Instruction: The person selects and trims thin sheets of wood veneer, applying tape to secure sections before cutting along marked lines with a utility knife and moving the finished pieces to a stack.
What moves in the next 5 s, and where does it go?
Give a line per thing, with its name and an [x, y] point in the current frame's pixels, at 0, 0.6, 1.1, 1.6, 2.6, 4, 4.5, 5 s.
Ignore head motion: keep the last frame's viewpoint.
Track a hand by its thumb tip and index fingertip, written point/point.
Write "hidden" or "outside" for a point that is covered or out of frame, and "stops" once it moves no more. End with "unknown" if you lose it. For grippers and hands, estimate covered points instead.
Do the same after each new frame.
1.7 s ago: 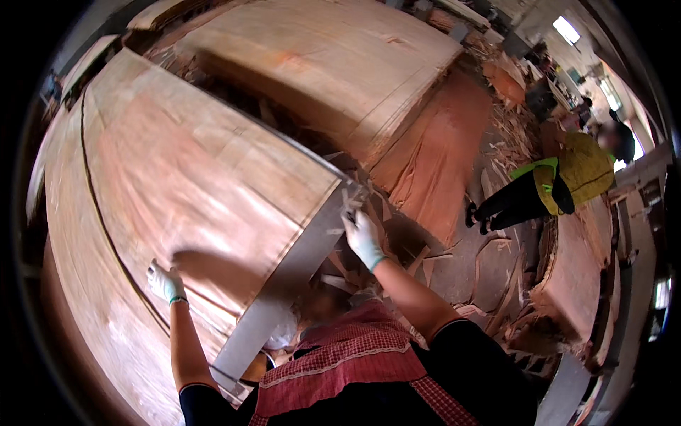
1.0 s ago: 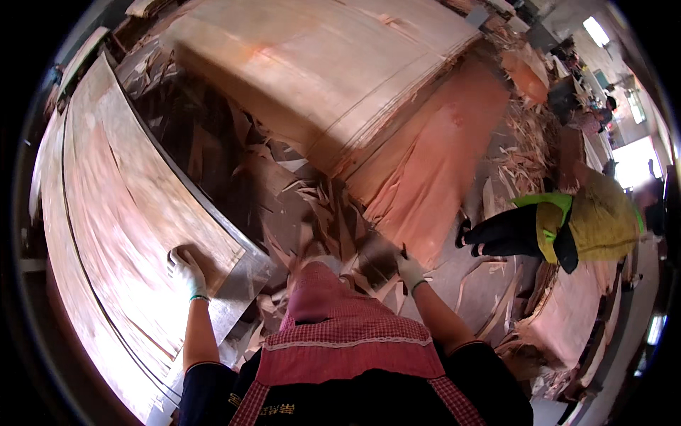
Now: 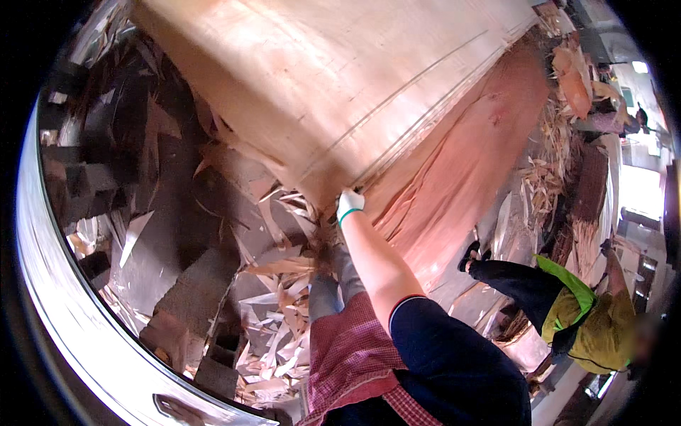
small dark utility knife: [354, 191] [352, 154] outside [134, 112] [84, 322] [170, 415] [111, 369] [40, 246]
large pale veneer sheet: [340, 69] [345, 27] outside outside hidden hidden hidden hidden
left hand: [164, 397]/[156, 391] [159, 384]/[156, 376] [164, 384]/[159, 378] [168, 393]/[168, 386] [130, 385]/[135, 388] [186, 419]/outside [149, 398]/[153, 406] [105, 354]/[107, 362]
right hand: [345, 188]/[347, 190] [340, 153]/[341, 160] outside [376, 126]/[377, 138] [81, 321]/[81, 316] [161, 412]/[161, 410] [103, 362]/[103, 360] [39, 247]/[39, 243]

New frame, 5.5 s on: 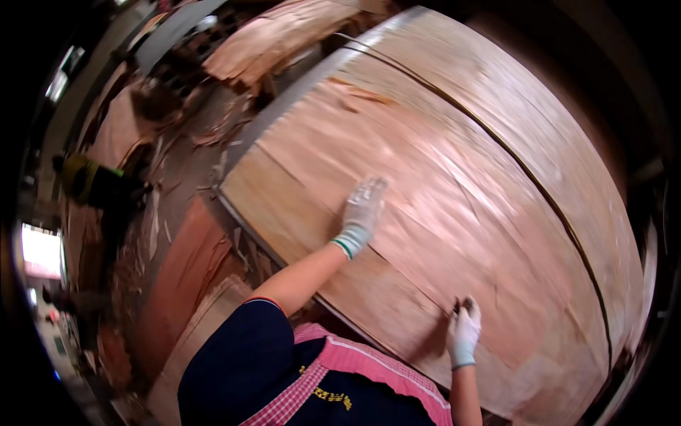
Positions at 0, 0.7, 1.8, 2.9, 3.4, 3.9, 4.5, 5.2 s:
small dark utility knife: [458, 307] [276, 149] [452, 268] [536, 230] [548, 260] [637, 341] hidden [617, 288]
long tapered veneer strip: hidden hidden [503, 218] [483, 184] [499, 215] [575, 260] hidden [556, 326]
broad pointed veneer strip: hidden hidden [435, 271] [435, 271] [435, 271] [435, 271] [417, 332] [102, 189]
left hand: [383, 202]/[386, 183] [265, 146]/[272, 138] [350, 186]/[355, 167] [351, 186]/[353, 167] [349, 182]/[354, 164] [424, 275]/[460, 225] [322, 293]/[334, 289] [101, 217]/[107, 208]
right hand: [456, 313]/[461, 306] [279, 154]/[286, 156] [457, 278]/[460, 279] [533, 233]/[536, 230] [548, 261]/[552, 255] [627, 335]/[630, 327] unknown

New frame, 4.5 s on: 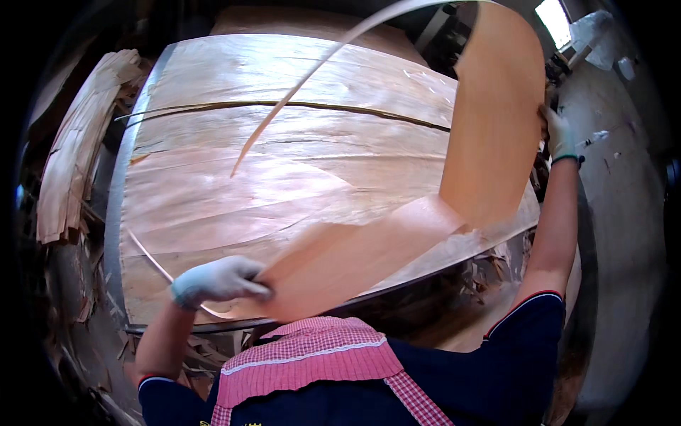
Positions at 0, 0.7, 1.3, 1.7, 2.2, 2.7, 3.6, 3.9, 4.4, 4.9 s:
small dark utility knife: [543, 115] [461, 117] [149, 244] [115, 247] [57, 215] [51, 220] [121, 180] [143, 190] [147, 186] [123, 194]
long tapered veneer strip: [495, 85] [440, 176] [375, 202] [375, 202] [375, 202] [375, 202] [375, 202] hidden hidden hidden
broad pointed veneer strip: [346, 258] hidden hidden hidden [45, 194] [73, 181] [150, 155] [182, 172] [195, 153] [188, 150]
right hand: [541, 105]/[541, 111] [451, 118]/[458, 117] [140, 247]/[153, 249] [113, 250]/[117, 252] [50, 219]/[54, 213] [54, 209]/[59, 203] [120, 169]/[132, 177] [145, 181]/[147, 184] [146, 175]/[147, 186] [118, 189]/[121, 201]

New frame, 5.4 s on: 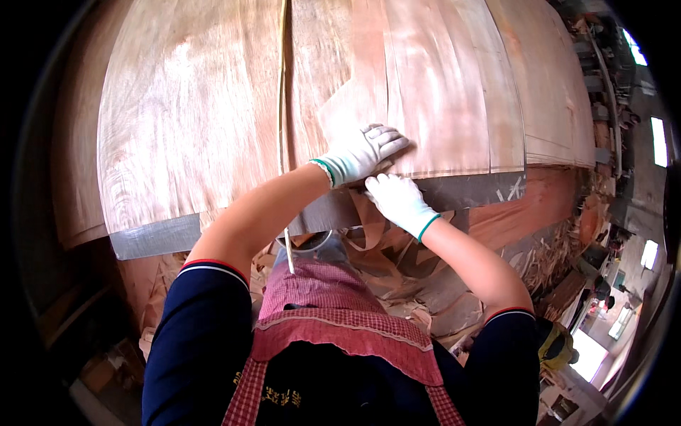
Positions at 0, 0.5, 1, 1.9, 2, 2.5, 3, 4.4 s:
small dark utility knife: [373, 183] [427, 207] [399, 166] [349, 219] [370, 226] [384, 140] hidden hidden
broad pointed veneer strip: [356, 106] [359, 99] [358, 93] [352, 101] [353, 104] [353, 109] hidden hidden
left hand: [392, 164]/[407, 139] [397, 165]/[412, 135] [385, 149]/[405, 125] [367, 71]/[373, 52] [368, 73]/[374, 51] [364, 91]/[378, 54] [373, 130]/[380, 117] [376, 131]/[373, 121]
right hand: [369, 196]/[376, 188] [424, 202]/[427, 196] [388, 179]/[381, 177] [340, 231]/[354, 226] [361, 232]/[372, 228] [379, 152]/[390, 148] [379, 257]/[395, 245] [492, 289]/[490, 288]

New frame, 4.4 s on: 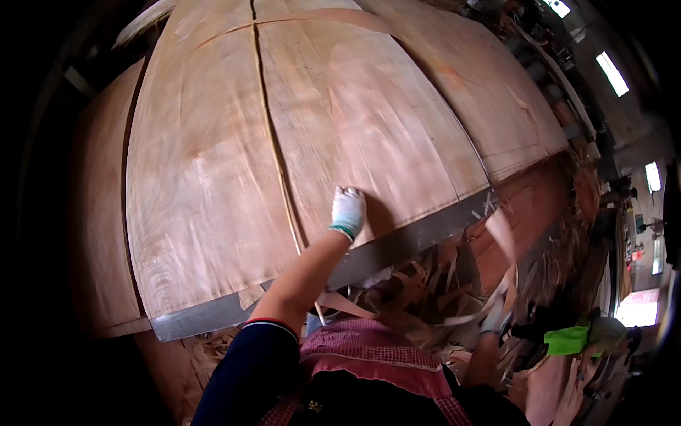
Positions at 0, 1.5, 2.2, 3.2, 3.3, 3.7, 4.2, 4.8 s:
small dark utility knife: hidden [406, 286] [441, 288] [518, 300] [507, 305] [479, 303] [473, 297] [455, 255]
white paper tape strip: hidden [369, 275] [422, 300] [506, 294] [493, 308] [464, 316] [457, 309] [394, 272]
left hand: [358, 201]/[354, 195] [371, 280]/[363, 278] [432, 323]/[427, 316] [503, 302]/[494, 292] [487, 311]/[480, 303] [463, 333]/[457, 327] [464, 332]/[454, 307] [333, 296]/[332, 296]
right hand: [501, 291]/[500, 292] [404, 288]/[404, 291] [435, 300]/[429, 301] [510, 307]/[515, 288] [498, 314]/[500, 298] [472, 316]/[469, 309] [464, 306]/[462, 302] [449, 257]/[449, 252]

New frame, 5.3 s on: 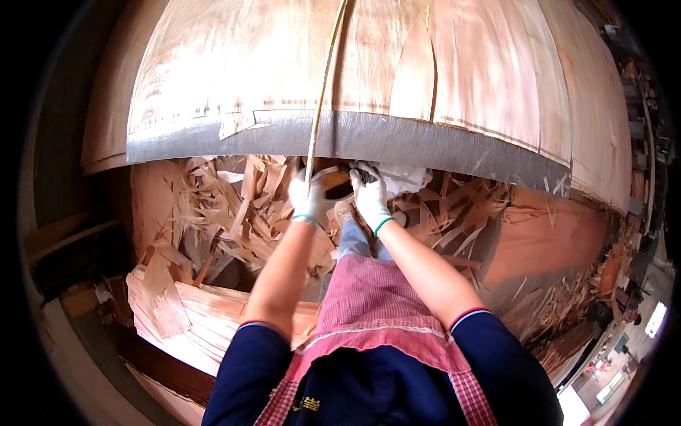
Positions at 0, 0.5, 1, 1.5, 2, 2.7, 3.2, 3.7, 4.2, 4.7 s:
small dark utility knife: [363, 175] [350, 168] [369, 233] [649, 204] [539, 105] [455, 40] outside outside outside [598, 40]
white paper tape strip: [335, 170] [233, 280] [345, 255] [619, 154] [528, 105] [446, 41] outside [517, 8] outside [574, 41]
left hand: [313, 176]/[308, 175] [109, 411]/[110, 410] [308, 246]/[302, 242] [585, 97]/[581, 95] [502, 84]/[487, 73] [419, 33]/[401, 16] outside outside outside outside
right hand: [351, 170]/[352, 165] [343, 171]/[345, 163] [361, 241]/[330, 209] [645, 202]/[647, 193] [536, 110]/[535, 110] [457, 38]/[460, 38] outside outside outside [590, 33]/[591, 36]

